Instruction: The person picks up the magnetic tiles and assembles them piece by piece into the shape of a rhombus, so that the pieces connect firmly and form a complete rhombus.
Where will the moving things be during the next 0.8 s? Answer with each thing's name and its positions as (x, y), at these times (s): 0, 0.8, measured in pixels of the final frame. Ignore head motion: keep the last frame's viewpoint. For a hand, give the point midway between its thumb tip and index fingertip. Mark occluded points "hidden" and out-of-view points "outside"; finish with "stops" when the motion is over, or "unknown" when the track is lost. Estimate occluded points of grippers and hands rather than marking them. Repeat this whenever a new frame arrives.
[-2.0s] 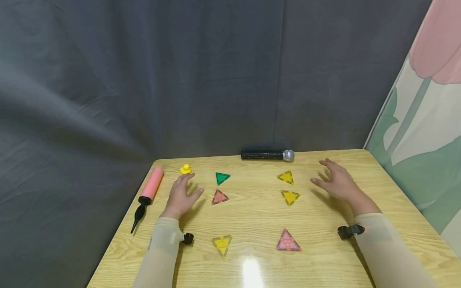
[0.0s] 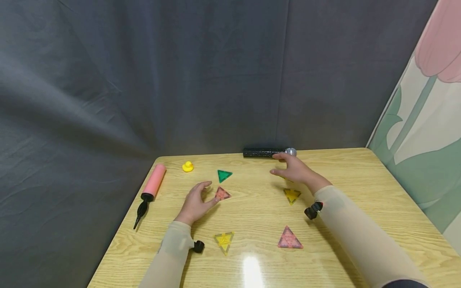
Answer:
right hand: (277, 163) (261, 168)

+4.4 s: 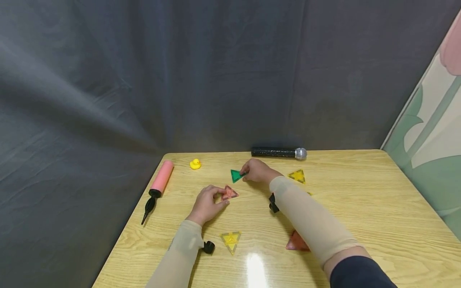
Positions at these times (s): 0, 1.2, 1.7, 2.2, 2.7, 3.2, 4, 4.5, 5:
green triangular magnetic tile: (236, 175) (245, 176) (245, 176) (246, 178) (247, 179) (248, 177) (245, 177) (242, 179) (240, 181)

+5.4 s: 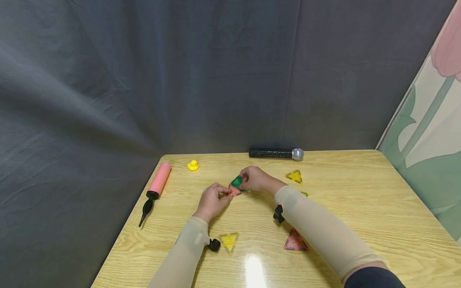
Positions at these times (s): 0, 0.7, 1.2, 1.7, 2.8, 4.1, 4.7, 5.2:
green triangular magnetic tile: (238, 182) (238, 185) (239, 185) (238, 186) (244, 188) stops
pink triangular magnetic tile: (233, 191) (235, 193) (237, 193) (236, 194) (241, 197) stops
left hand: (237, 194) (239, 196) (238, 197) (239, 198) (237, 199) (236, 210) (239, 224) (242, 235)
right hand: (247, 186) (249, 193) (250, 194) (249, 194) (255, 196) (258, 199) stops

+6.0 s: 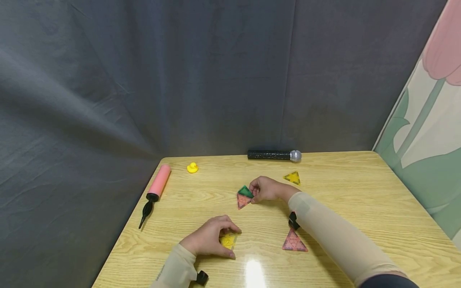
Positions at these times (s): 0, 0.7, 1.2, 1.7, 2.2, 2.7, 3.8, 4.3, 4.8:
yellow triangular magnetic tile: (228, 241) (227, 240) (229, 235) (228, 228) (228, 221) (228, 219) (223, 203) (223, 198) (227, 194)
left hand: (244, 244) (242, 246) (243, 238) (241, 228) (237, 219) (235, 221) (225, 204) (226, 198) (230, 195)

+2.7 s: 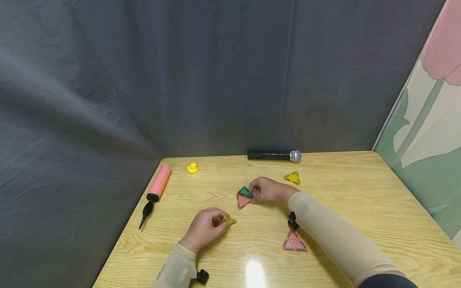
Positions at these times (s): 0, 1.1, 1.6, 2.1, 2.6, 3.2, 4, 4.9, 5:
yellow triangular magnetic tile: (228, 219) (223, 204) (223, 198) (227, 194) (230, 193) (232, 193) stops
left hand: (235, 221) (225, 204) (226, 198) (230, 196) (233, 195) (234, 195) (236, 195) (241, 196) (242, 196)

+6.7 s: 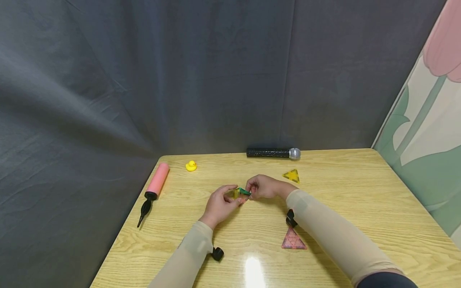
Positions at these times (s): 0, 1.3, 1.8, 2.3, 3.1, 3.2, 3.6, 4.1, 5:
green triangular magnetic tile: (243, 191) (244, 192) (243, 191) (242, 191) (237, 190) (235, 189) (232, 188) (229, 188) (227, 187)
pink triangular magnetic tile: (242, 198) (242, 197) (242, 198) (241, 197) (236, 196) (235, 196) (232, 195) (230, 194) (227, 193)
yellow triangular magnetic tile: (236, 193) (236, 194) (236, 194) (235, 194) (230, 193) (229, 192) (226, 192) (223, 191) (222, 190)
left hand: (244, 193) (246, 194) (246, 194) (245, 194) (239, 193) (239, 192) (235, 191) (232, 190) (230, 189)
right hand: (255, 196) (255, 197) (255, 193) (262, 187) (285, 181) (288, 181) (297, 185) (303, 190) (301, 196)

